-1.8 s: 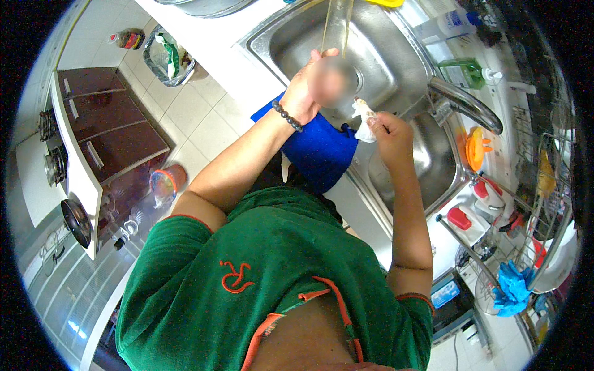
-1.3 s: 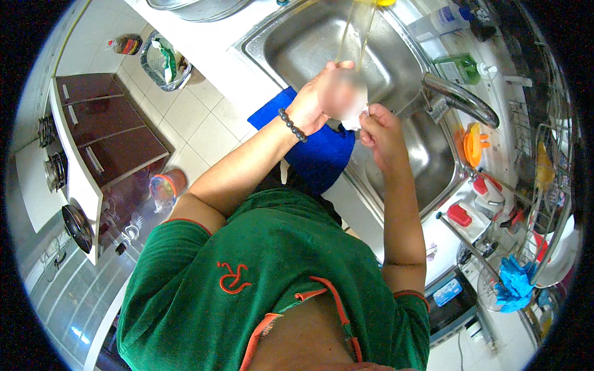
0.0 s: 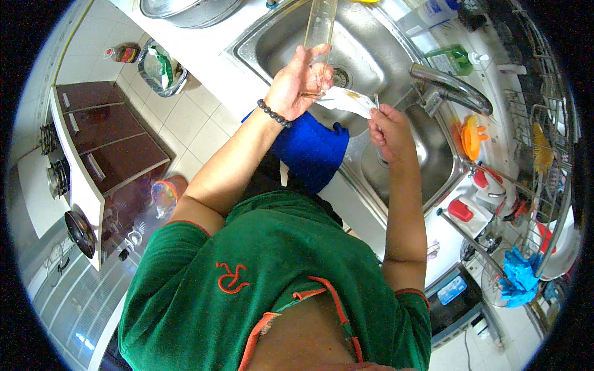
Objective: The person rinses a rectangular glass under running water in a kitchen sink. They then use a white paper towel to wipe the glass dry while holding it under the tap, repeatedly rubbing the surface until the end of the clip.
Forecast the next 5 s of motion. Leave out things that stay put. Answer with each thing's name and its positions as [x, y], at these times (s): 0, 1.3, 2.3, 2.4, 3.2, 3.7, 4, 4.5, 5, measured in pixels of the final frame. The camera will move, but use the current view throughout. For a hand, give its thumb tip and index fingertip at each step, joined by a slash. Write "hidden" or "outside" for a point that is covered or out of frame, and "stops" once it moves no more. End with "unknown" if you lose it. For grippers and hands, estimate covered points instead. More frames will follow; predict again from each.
long clear rectangular glass container: [319, 37] [326, 42] [328, 45] [335, 47] [332, 52] [340, 57] [346, 59] stops
white paper towel: [347, 100] [350, 107] [350, 100] [352, 101] [346, 123] [345, 130] [349, 134] [340, 135] [339, 136]
thin small stick tool: [377, 101] [383, 112] hidden hidden hidden hidden hidden hidden hidden
left hand: [298, 47]/[327, 50] [307, 54]/[333, 59] [310, 60]/[335, 60] [317, 63]/[340, 65] [317, 66]/[336, 69] [324, 69]/[341, 72] [329, 70]/[346, 74] [331, 73]/[348, 78] [330, 75]/[351, 83]
right hand: [371, 112]/[372, 118] [362, 114]/[351, 133] [362, 103]/[358, 107] [360, 102]/[356, 102] [359, 120]/[358, 115] [357, 131]/[356, 125] [361, 133]/[360, 129] [349, 129]/[350, 127] [349, 131]/[350, 129]

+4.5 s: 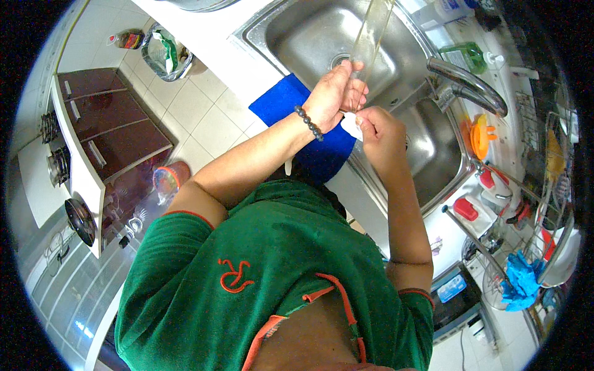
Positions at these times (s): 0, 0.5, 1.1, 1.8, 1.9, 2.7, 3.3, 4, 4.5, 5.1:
long clear rectangular glass container: [365, 52] [364, 51] [354, 51] [362, 51] [364, 52] [359, 48] [352, 46] [356, 49] [361, 49] [364, 48]
left hand: [345, 61]/[362, 67] [344, 63]/[364, 72] [336, 61]/[357, 68] [339, 65]/[361, 72] [339, 65]/[361, 73] [336, 59]/[358, 67] [331, 53]/[354, 60] [334, 59]/[355, 68] stops
right hand: [362, 119]/[363, 118] [362, 122]/[363, 120] [368, 126]/[367, 125] [357, 125]/[358, 124] [353, 124]/[355, 123] [357, 119]/[355, 116] [363, 120]/[362, 116] [357, 124]/[355, 120] [353, 120]/[351, 115] [352, 118]/[350, 115]

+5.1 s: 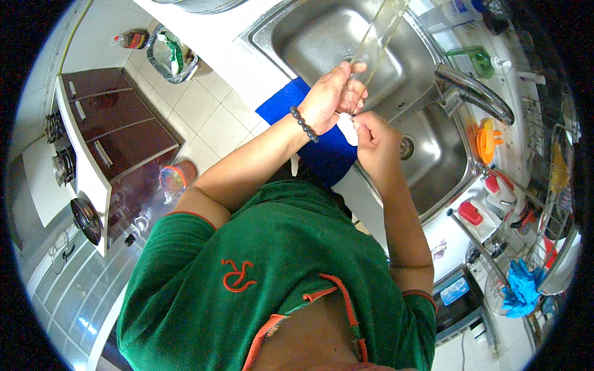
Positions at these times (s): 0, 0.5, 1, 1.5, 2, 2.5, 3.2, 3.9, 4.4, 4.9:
long clear rectangular glass container: [371, 53] [361, 49] [353, 44] [367, 49] [383, 54] [387, 62] [356, 45] [380, 59] [382, 61] [378, 55]
white paper towel: [348, 129] [355, 131] [358, 130] [358, 136] [357, 140] [351, 139] [363, 140] [347, 142] [339, 140] [344, 139]
left hand: [342, 63]/[363, 70] [334, 57]/[353, 64] [329, 53]/[354, 61] [344, 58]/[363, 61] [354, 68]/[373, 71] [356, 71]/[375, 80] [347, 52]/[362, 63] [359, 68]/[374, 78] [357, 68]/[373, 81] [359, 65]/[374, 74]
right hand: [359, 123]/[357, 120] [366, 126]/[362, 125] [371, 128]/[369, 125] [371, 129]/[368, 129] [360, 129]/[354, 134] [356, 129]/[355, 134] [369, 134]/[368, 139] [350, 130]/[346, 139] [343, 128]/[338, 131] [347, 127]/[342, 133]

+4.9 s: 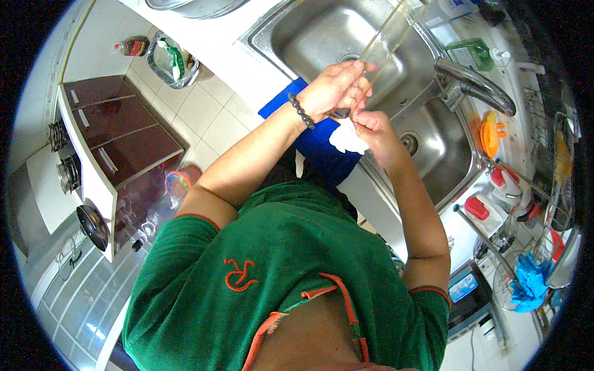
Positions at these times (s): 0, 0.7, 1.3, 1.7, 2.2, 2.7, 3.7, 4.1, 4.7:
long clear rectangular glass container: [378, 52] [353, 47] [359, 51] [350, 46] [352, 52] [346, 46] [349, 46] [349, 44] [345, 47]
white paper towel: [347, 137] [354, 128] [353, 124] [363, 126] [362, 119] [356, 109] [368, 105] [376, 103] [368, 94]
left hand: [358, 63]/[375, 71] [339, 51]/[356, 62] [344, 57]/[358, 69] [344, 57]/[356, 62] [361, 96]/[357, 70] [359, 87]/[352, 61] [362, 93]/[354, 61] [360, 93]/[351, 60] [359, 92]/[350, 64]
right hand: [350, 125]/[345, 132] [363, 126]/[362, 126] [363, 129]/[363, 123] [375, 123]/[373, 121] [376, 117]/[377, 117] [365, 119]/[371, 124] [383, 109]/[379, 105] [386, 105]/[386, 100] [374, 97]/[371, 87]

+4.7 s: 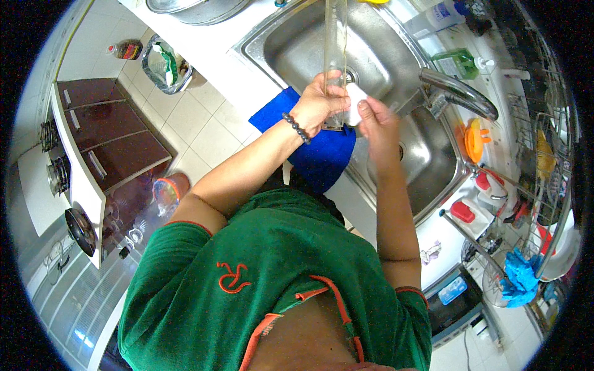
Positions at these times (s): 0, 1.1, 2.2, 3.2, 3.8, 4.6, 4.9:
thin small stick tool: hidden [411, 101] [368, 108] [377, 97] [376, 124] hidden hidden
right hand: [361, 106]/[358, 97] [383, 112]/[386, 109] [372, 118]/[368, 119] [357, 113]/[364, 109] [384, 132]/[381, 133] [371, 121]/[372, 114] [361, 123]/[366, 107]

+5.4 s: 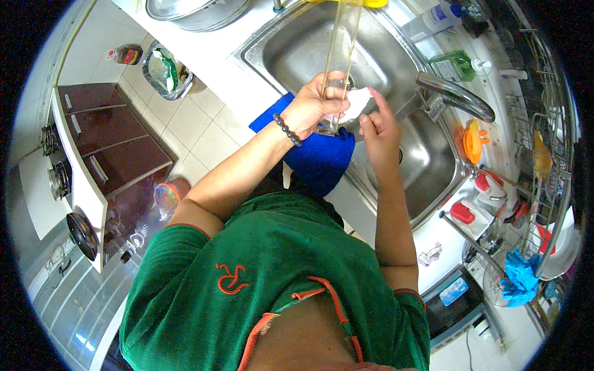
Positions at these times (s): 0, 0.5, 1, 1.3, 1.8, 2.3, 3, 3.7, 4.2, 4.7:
long clear rectangular glass container: [340, 61] [341, 63] [341, 65] [345, 67] [345, 70] [353, 71] [353, 73] [337, 62] [341, 69] [342, 81]
white paper towel: [355, 104] [362, 109] [351, 132] [358, 126] [355, 130] [346, 139] [343, 158] [360, 125] [353, 126] [346, 130]
left hand: [347, 104]/[345, 78] [335, 81]/[346, 76] [321, 66]/[343, 71] [330, 71]/[346, 78] [331, 72]/[347, 81] [336, 73]/[349, 84] [339, 76]/[353, 84] [324, 64]/[341, 72] [326, 77]/[342, 85] [327, 85]/[343, 95]
right hand: [362, 117]/[369, 92] [365, 113]/[366, 108] [356, 141]/[357, 138] [358, 147]/[357, 138] [359, 148]/[359, 141] [357, 147]/[357, 140] [348, 143]/[349, 150] [362, 135]/[367, 135] [355, 146]/[354, 138] [347, 146]/[345, 137]

